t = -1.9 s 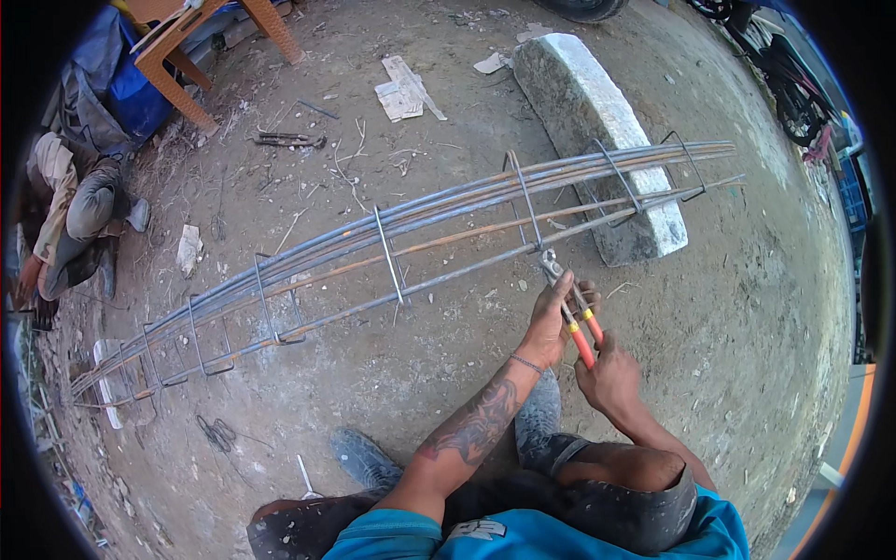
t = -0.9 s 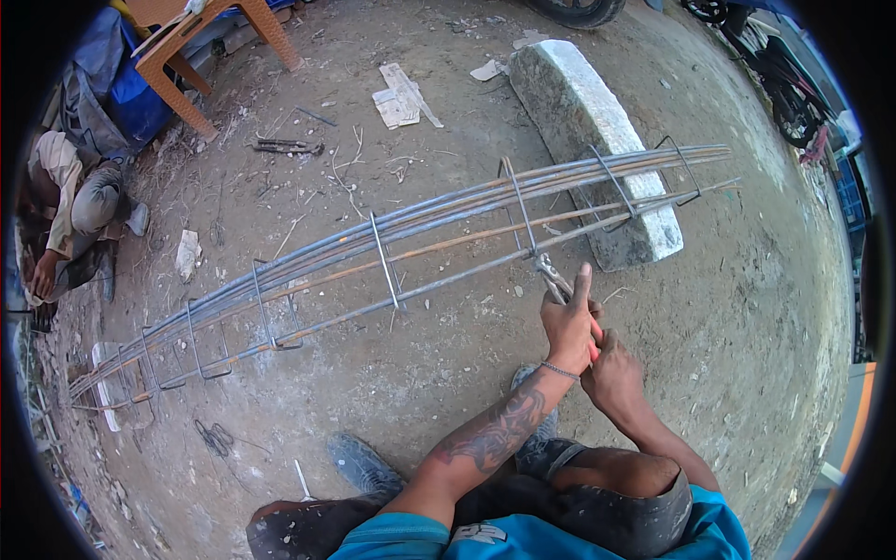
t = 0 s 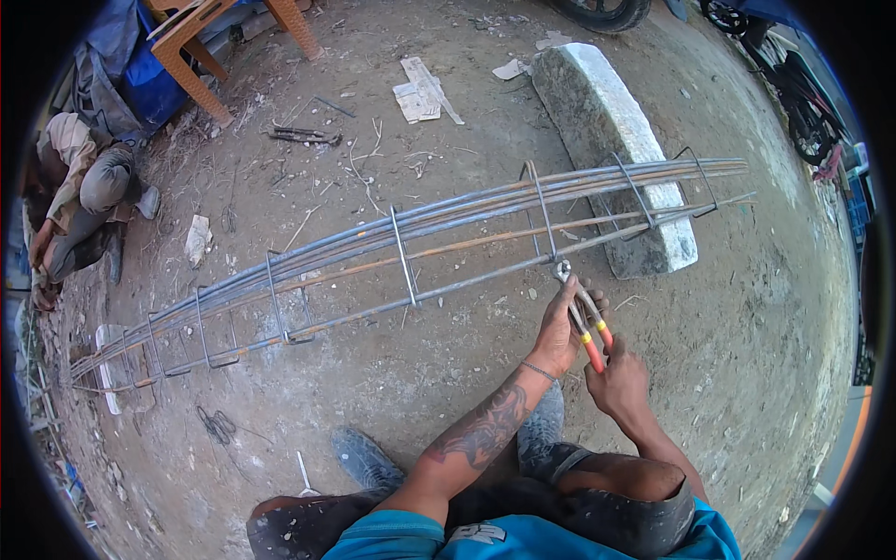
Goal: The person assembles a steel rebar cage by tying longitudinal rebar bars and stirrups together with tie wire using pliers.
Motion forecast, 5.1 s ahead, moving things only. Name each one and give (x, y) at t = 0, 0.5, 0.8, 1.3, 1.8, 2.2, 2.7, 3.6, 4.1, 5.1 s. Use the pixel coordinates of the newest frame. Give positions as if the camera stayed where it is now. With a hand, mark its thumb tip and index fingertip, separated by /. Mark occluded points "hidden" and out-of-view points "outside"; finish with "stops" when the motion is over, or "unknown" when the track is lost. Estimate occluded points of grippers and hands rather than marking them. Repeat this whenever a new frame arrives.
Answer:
pliers with red and yellow handles: (582, 311) (570, 311) (581, 325) (577, 325) (579, 323) (584, 319) (581, 315) (586, 323) (577, 349) (568, 342)
thin piece of tie wire: hidden hidden hidden hidden hidden hidden hidden hidden (544, 329) (574, 313)
left hand: (569, 277)/(594, 291) (591, 297)/(565, 301) (599, 294)/(576, 306) (584, 282)/(589, 310) (582, 278)/(582, 293) (584, 285)/(594, 300) (596, 285)/(591, 299) (592, 304)/(590, 320) (540, 313)/(542, 315) (549, 303)/(552, 308)
right hand: (586, 372)/(606, 351) (579, 365)/(574, 346) (587, 367)/(581, 369) (574, 373)/(594, 357) (575, 377)/(598, 364) (576, 370)/(603, 356) (576, 365)/(600, 353) (581, 373)/(592, 358) (580, 394)/(572, 362) (597, 307)/(584, 307)

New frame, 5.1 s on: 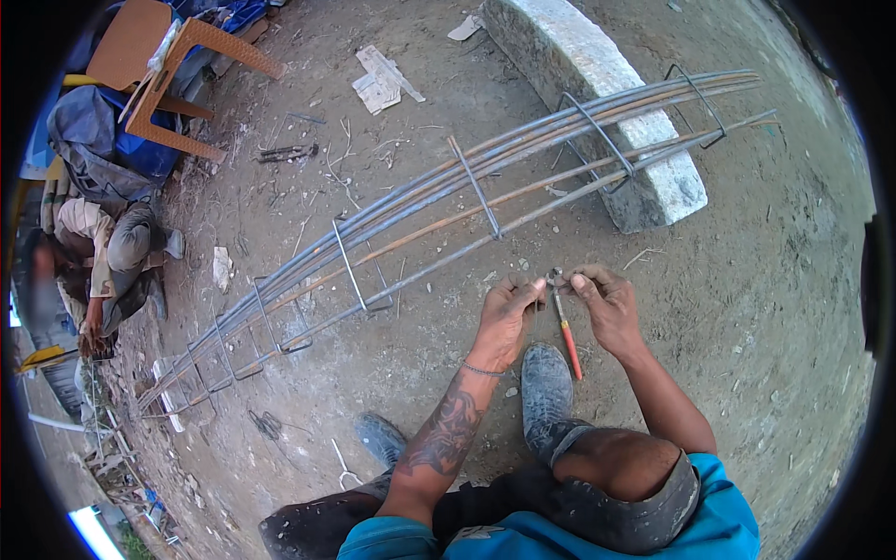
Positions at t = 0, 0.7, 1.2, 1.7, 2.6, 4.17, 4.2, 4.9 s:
thin piece of tie wire: (554, 286) (587, 282) (581, 291) (592, 298) (570, 324) (567, 299) (567, 299) (572, 292)
left hand: (526, 277)/(532, 281) (580, 330)/(576, 320) (556, 309)/(557, 307) (586, 310)/(583, 310) (549, 329)/(543, 368) (551, 301)/(549, 328) (552, 300)/(546, 328) (552, 283)/(551, 320)
right hand: (575, 277)/(566, 276) (597, 246)/(585, 242) (615, 264)/(602, 265) (607, 285)/(598, 290) (573, 329)/(562, 308) (580, 294)/(576, 295) (581, 293)/(577, 295) (587, 284)/(573, 279)

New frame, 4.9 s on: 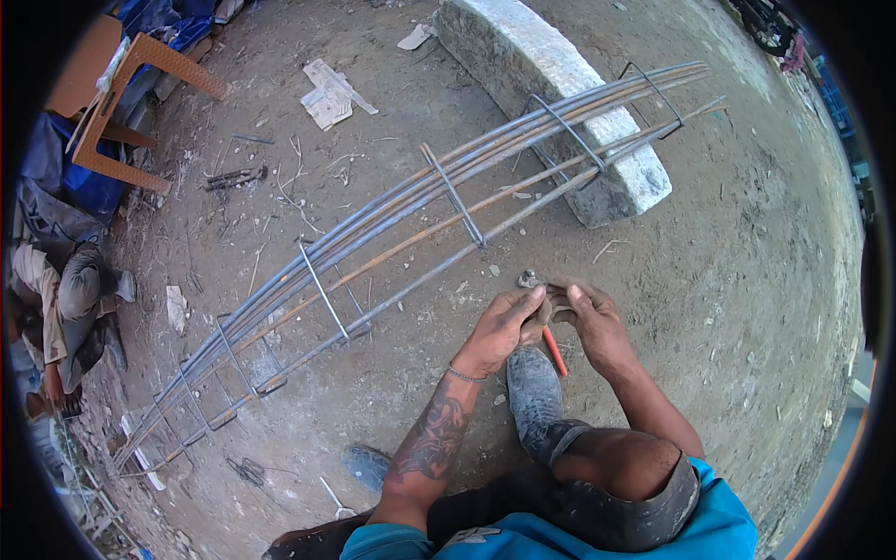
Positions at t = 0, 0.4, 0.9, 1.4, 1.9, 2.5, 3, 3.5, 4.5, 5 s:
thin piece of tie wire: (556, 290) (569, 281) (570, 297) (604, 289) (580, 284) (608, 354) (468, 370) (386, 300) (367, 321) (368, 327)
left hand: (537, 283)/(540, 320) (519, 292)/(568, 288) (561, 310)/(551, 301) (586, 328)/(586, 324) (547, 332)/(545, 323) (575, 382)/(578, 361) (466, 382)/(460, 368) (352, 330)/(329, 301) (351, 337)/(345, 329) (362, 349)/(352, 337)
right hand: (570, 280)/(553, 277) (605, 251)/(591, 256) (616, 243)/(604, 246) (617, 226)/(606, 226) (606, 234)/(602, 243) (660, 302)/(655, 296) (470, 333)/(464, 314) (392, 308)/(390, 310) (372, 325)/(373, 316) (377, 324)/(375, 321)

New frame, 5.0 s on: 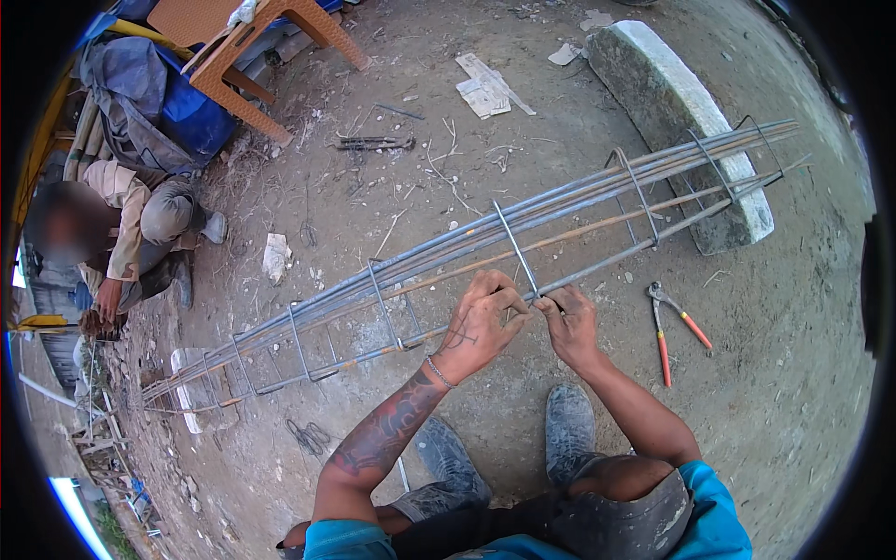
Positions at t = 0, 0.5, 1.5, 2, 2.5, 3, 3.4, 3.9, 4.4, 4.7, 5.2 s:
thin piece of tie wire: (533, 301) (535, 301) (534, 296) (548, 310) (553, 306) (548, 304) (537, 300) (535, 296) (527, 318) stops
left hand: (525, 321)/(520, 307) (530, 298)/(524, 309) (526, 297)/(521, 291) (529, 308)/(531, 289) (541, 323)/(544, 302) (535, 295)/(522, 297) (534, 301)/(528, 303) (523, 318)/(528, 305) (525, 370)/(533, 340) (528, 365)/(536, 335) (514, 361)/(513, 351)
right hand: (540, 301)/(537, 298) (538, 302)/(538, 297) (535, 301)/(541, 300) (558, 321)/(557, 309) (587, 253)/(568, 270) (577, 279)/(567, 282) (542, 299)/(525, 304) (544, 300)/(540, 310) (546, 298)/(551, 315) (559, 296)/(565, 316) (690, 333)/(697, 312)

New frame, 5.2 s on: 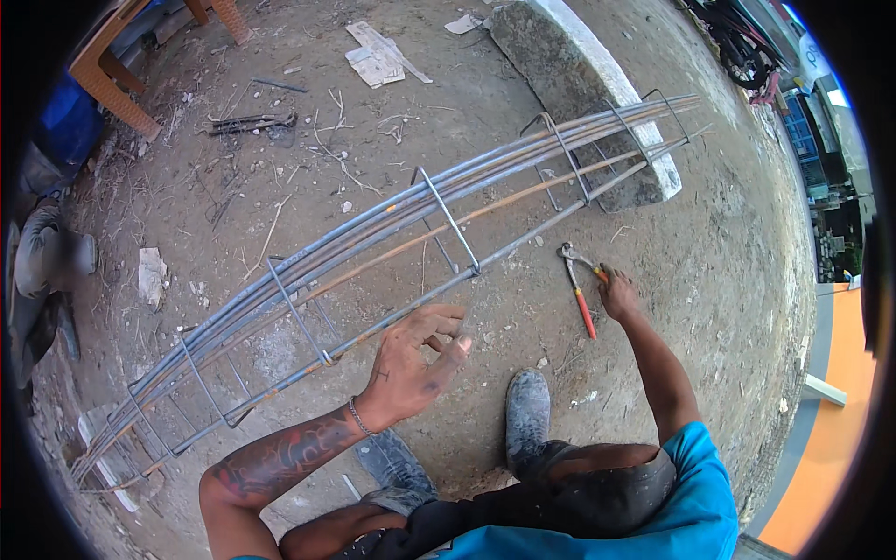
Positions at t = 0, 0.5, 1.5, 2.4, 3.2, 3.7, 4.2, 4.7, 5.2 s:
pliers with red and yellow handles: (582, 280) (560, 290) (565, 327) (547, 327) (566, 307) (559, 334) (578, 270) (571, 282) (533, 326)
thin piece of tie wire: (469, 290) (469, 290) (474, 300) (477, 308) hidden hidden hidden hidden hidden
left hand: (467, 344)/(458, 333) (461, 330)/(458, 324) (475, 335)/(475, 332) (471, 340)/(471, 335) (545, 325)/(552, 301) (566, 323)/(563, 311) (587, 280)/(582, 264) (584, 277)/(575, 268) (525, 406)/(537, 389)
right hand: (601, 282)/(604, 263) (566, 309)/(575, 302) (571, 344)/(556, 335) (558, 348)/(548, 345) (557, 342)/(561, 317) (571, 387)/(562, 384) (614, 272)/(615, 261) (604, 296)/(613, 276) (536, 383)/(547, 386)

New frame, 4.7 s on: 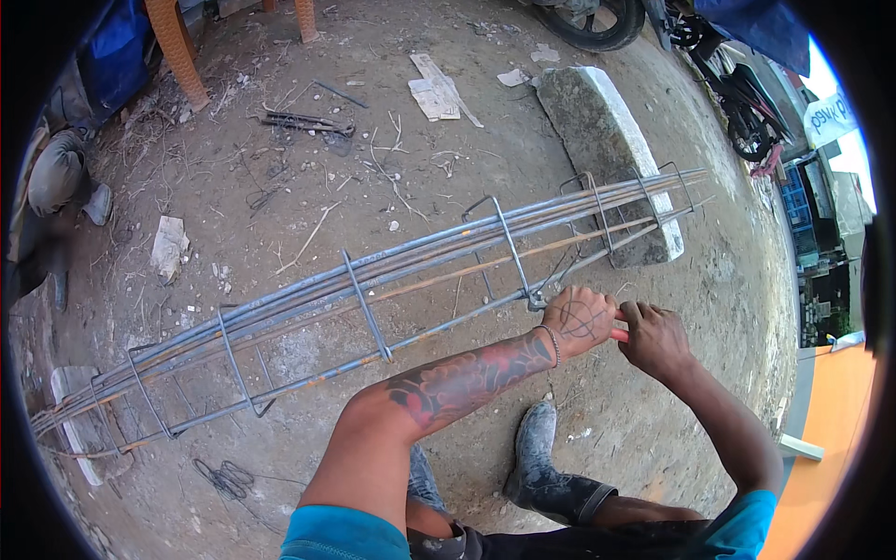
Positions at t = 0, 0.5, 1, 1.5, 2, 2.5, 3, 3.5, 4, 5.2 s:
pliers with red and yellow handles: (591, 323) (560, 356) (528, 355) (567, 346) (571, 342) (567, 357) (565, 359) (521, 362) (522, 348) (522, 348)
thin piece of tie wire: hidden hidden hidden hidden hidden hidden (533, 336) (463, 324) hidden (455, 343)
left hand: (603, 320)/(595, 311) (561, 417)/(578, 399) (521, 233)/(493, 200) (563, 371)/(572, 347) (591, 356)/(592, 348) (573, 375)/(586, 359) (535, 355)/(523, 344) (474, 348)/(467, 355) (393, 389)/(385, 394) (392, 333)/(430, 332)
right hand: (619, 336)/(627, 321) (558, 406)/(566, 410) (508, 396)/(523, 408) (576, 379)/(595, 363) (580, 388)/(592, 382) (576, 397)/(585, 387) (574, 412)/(573, 404) (546, 407)/(540, 371) (407, 345)/(464, 259) (512, 347)/(505, 326)

